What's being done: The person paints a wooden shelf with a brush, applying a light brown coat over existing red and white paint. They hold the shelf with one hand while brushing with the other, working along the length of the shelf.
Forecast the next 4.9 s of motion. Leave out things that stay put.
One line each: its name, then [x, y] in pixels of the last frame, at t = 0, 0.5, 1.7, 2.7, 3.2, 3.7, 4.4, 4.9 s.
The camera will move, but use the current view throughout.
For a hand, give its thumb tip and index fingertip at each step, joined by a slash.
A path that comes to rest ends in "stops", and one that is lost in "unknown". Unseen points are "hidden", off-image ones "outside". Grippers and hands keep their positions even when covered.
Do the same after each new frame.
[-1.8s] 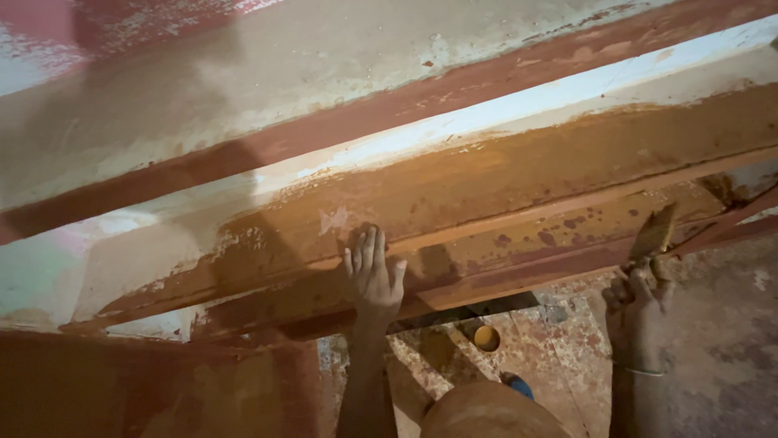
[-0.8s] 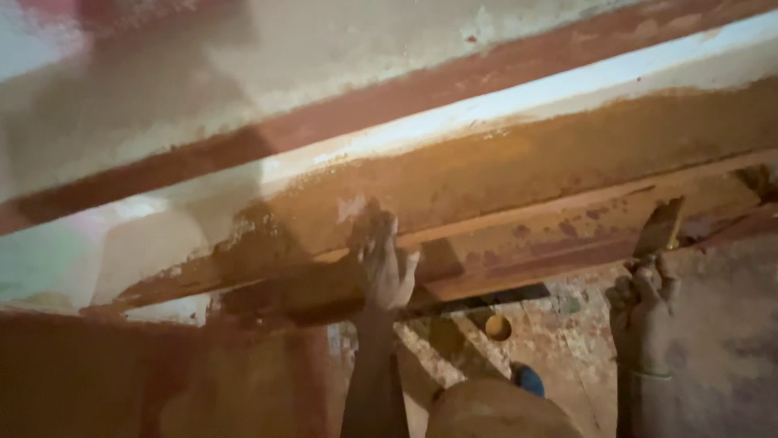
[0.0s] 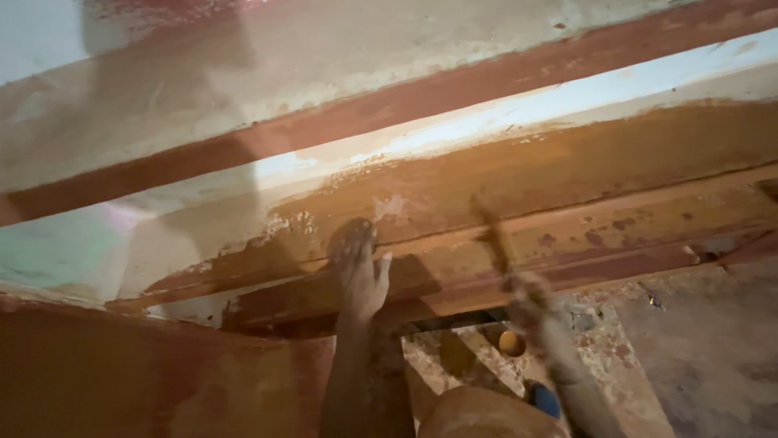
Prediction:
flat paintbrush: [501, 257] [539, 255] [510, 261] [623, 265] [501, 269] [700, 242] [651, 235] outside
left hand: [389, 255]/[369, 226] [392, 259]/[372, 224] [381, 261]/[372, 230] [396, 262]/[381, 230] [442, 259]/[424, 225] [504, 249]/[481, 218] [498, 245]/[475, 218] [500, 243]/[481, 217]
right hand: [518, 303]/[514, 285] [529, 304]/[534, 291] [519, 287]/[520, 280] [599, 284]/[607, 275] [517, 310]/[511, 289] [675, 272]/[673, 278] [669, 275]/[663, 260] outside

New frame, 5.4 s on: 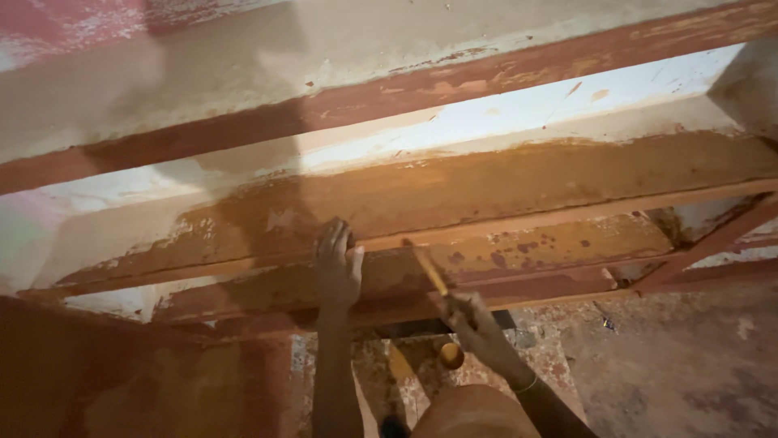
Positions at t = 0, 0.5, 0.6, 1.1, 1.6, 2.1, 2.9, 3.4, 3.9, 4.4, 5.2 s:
flat paintbrush: [434, 277] [648, 254] [627, 253] [418, 278] [284, 288] [285, 274] [199, 308] [329, 276] [201, 284] [252, 279] [227, 295]
left hand: [359, 247]/[346, 226] [371, 250]/[351, 225] [373, 250]/[353, 225] [331, 275]/[306, 242] [200, 279]/[182, 256] [196, 282]/[180, 257] [174, 284]/[171, 255] [176, 288]/[165, 259] [170, 287]/[166, 257] [169, 288]/[168, 256] [197, 285]/[183, 259]
right hand: [460, 312]/[456, 299] [619, 287]/[638, 277] [606, 286]/[624, 275] [417, 313]/[421, 298] [281, 321]/[283, 309] [306, 304]/[293, 295] [209, 345]/[210, 323] [325, 323]/[328, 298] [207, 328]/[206, 311] [267, 317]/[257, 303] [251, 325]/[239, 313]

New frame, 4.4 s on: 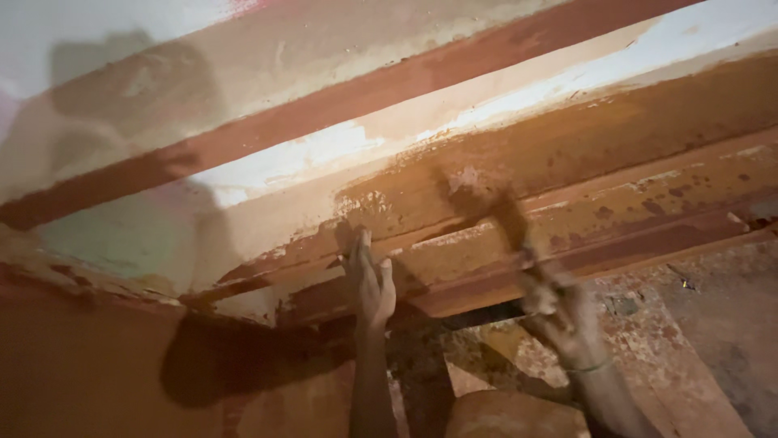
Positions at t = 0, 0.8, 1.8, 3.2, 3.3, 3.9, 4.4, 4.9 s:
flat paintbrush: [514, 229] [450, 258] [417, 289] [571, 221] [622, 213] [544, 242] [642, 205] [657, 203]
left hand: [386, 259]/[363, 230] [396, 257]/[373, 233] [397, 258]/[371, 234] [466, 242]/[436, 215] stops
right hand: [542, 265]/[527, 252] [487, 285]/[468, 275] [447, 323]/[441, 299] [594, 262]/[589, 242] [640, 250]/[632, 235] [558, 284]/[558, 259] [663, 238]/[656, 225] [656, 246]/[661, 230]

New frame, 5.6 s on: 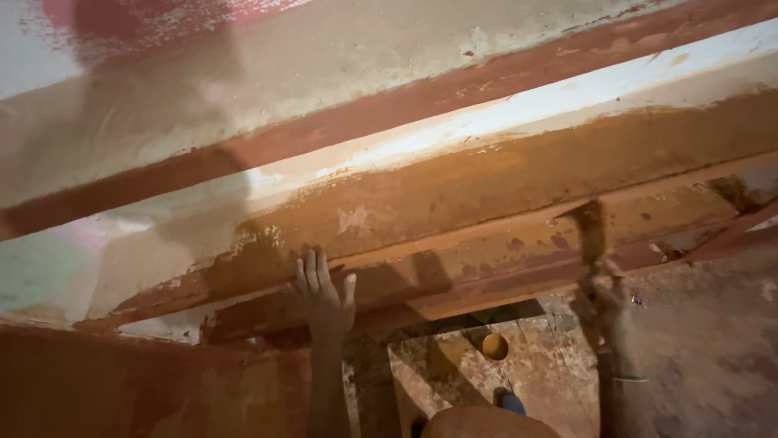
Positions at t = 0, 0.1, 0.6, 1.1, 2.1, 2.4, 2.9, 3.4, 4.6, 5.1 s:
flat paintbrush: [592, 240] [619, 241] [439, 274] [572, 240] [490, 269] [566, 249] [472, 266] [550, 261] [522, 335] [500, 350]
left hand: [352, 275]/[321, 252] [352, 275]/[319, 252] [351, 273]/[319, 252] [353, 275]/[319, 252] [352, 271]/[319, 248] [350, 272]/[316, 249] [352, 274]/[317, 251] [356, 280]/[317, 253] [481, 346]/[457, 318] [477, 348]/[458, 325]
right hand: [592, 282]/[598, 264] [607, 274]/[615, 261] [456, 314]/[452, 316] [570, 284]/[578, 261] [502, 307]/[501, 288] [556, 285]/[568, 268] [484, 304]/[485, 289] [549, 309]/[555, 289] [529, 374]/[537, 348] [500, 364]/[508, 356]

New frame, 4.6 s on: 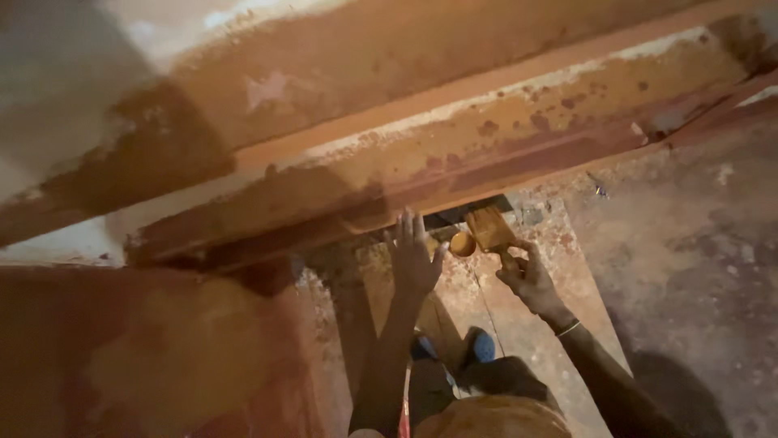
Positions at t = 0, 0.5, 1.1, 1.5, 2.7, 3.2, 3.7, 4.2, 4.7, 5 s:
flat paintbrush: [494, 234] [469, 260] [467, 260] [472, 248] outside outside outside outside outside outside
left hand: [445, 247]/[416, 216] [443, 256]/[422, 232] [437, 255]/[418, 234] [438, 242]/[417, 219] outside outside outside outside outside outside
right hand: [499, 276]/[510, 248] [469, 274]/[478, 265] [456, 251]/[462, 253] [473, 260]/[478, 248] outside unknown

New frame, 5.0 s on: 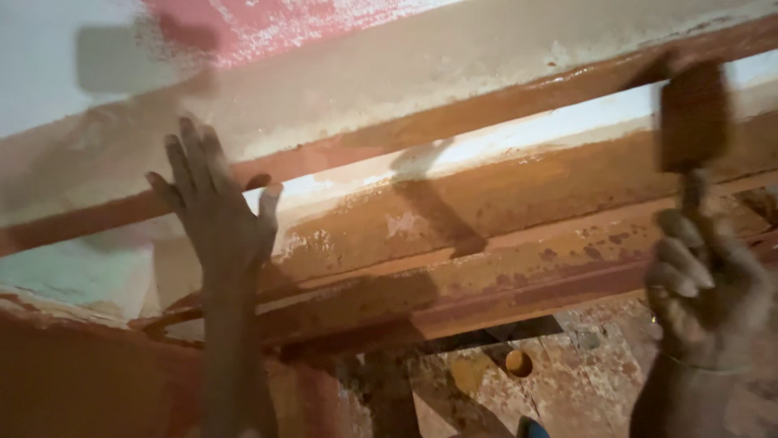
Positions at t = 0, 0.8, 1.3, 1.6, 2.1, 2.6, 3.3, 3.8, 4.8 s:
flat paintbrush: [693, 134] [366, 199] [387, 179] [518, 173] [549, 163] [320, 236] [599, 192] [456, 194] [556, 190]
left hand: [277, 178]/[210, 129] [245, 204]/[203, 141] [244, 207]/[207, 143] [278, 196]/[203, 145] [275, 206]/[201, 154] [242, 216]/[201, 159] [270, 212]/[197, 165] [269, 210]/[196, 165] [252, 221]/[198, 165]
right hand: [721, 234]/[699, 195] [376, 272]/[375, 222] [432, 258]/[409, 220] [541, 266]/[528, 230] [538, 233]/[540, 205] [369, 305]/[356, 267] [605, 286]/[591, 239] [461, 270]/[457, 234] [557, 275]/[547, 232]

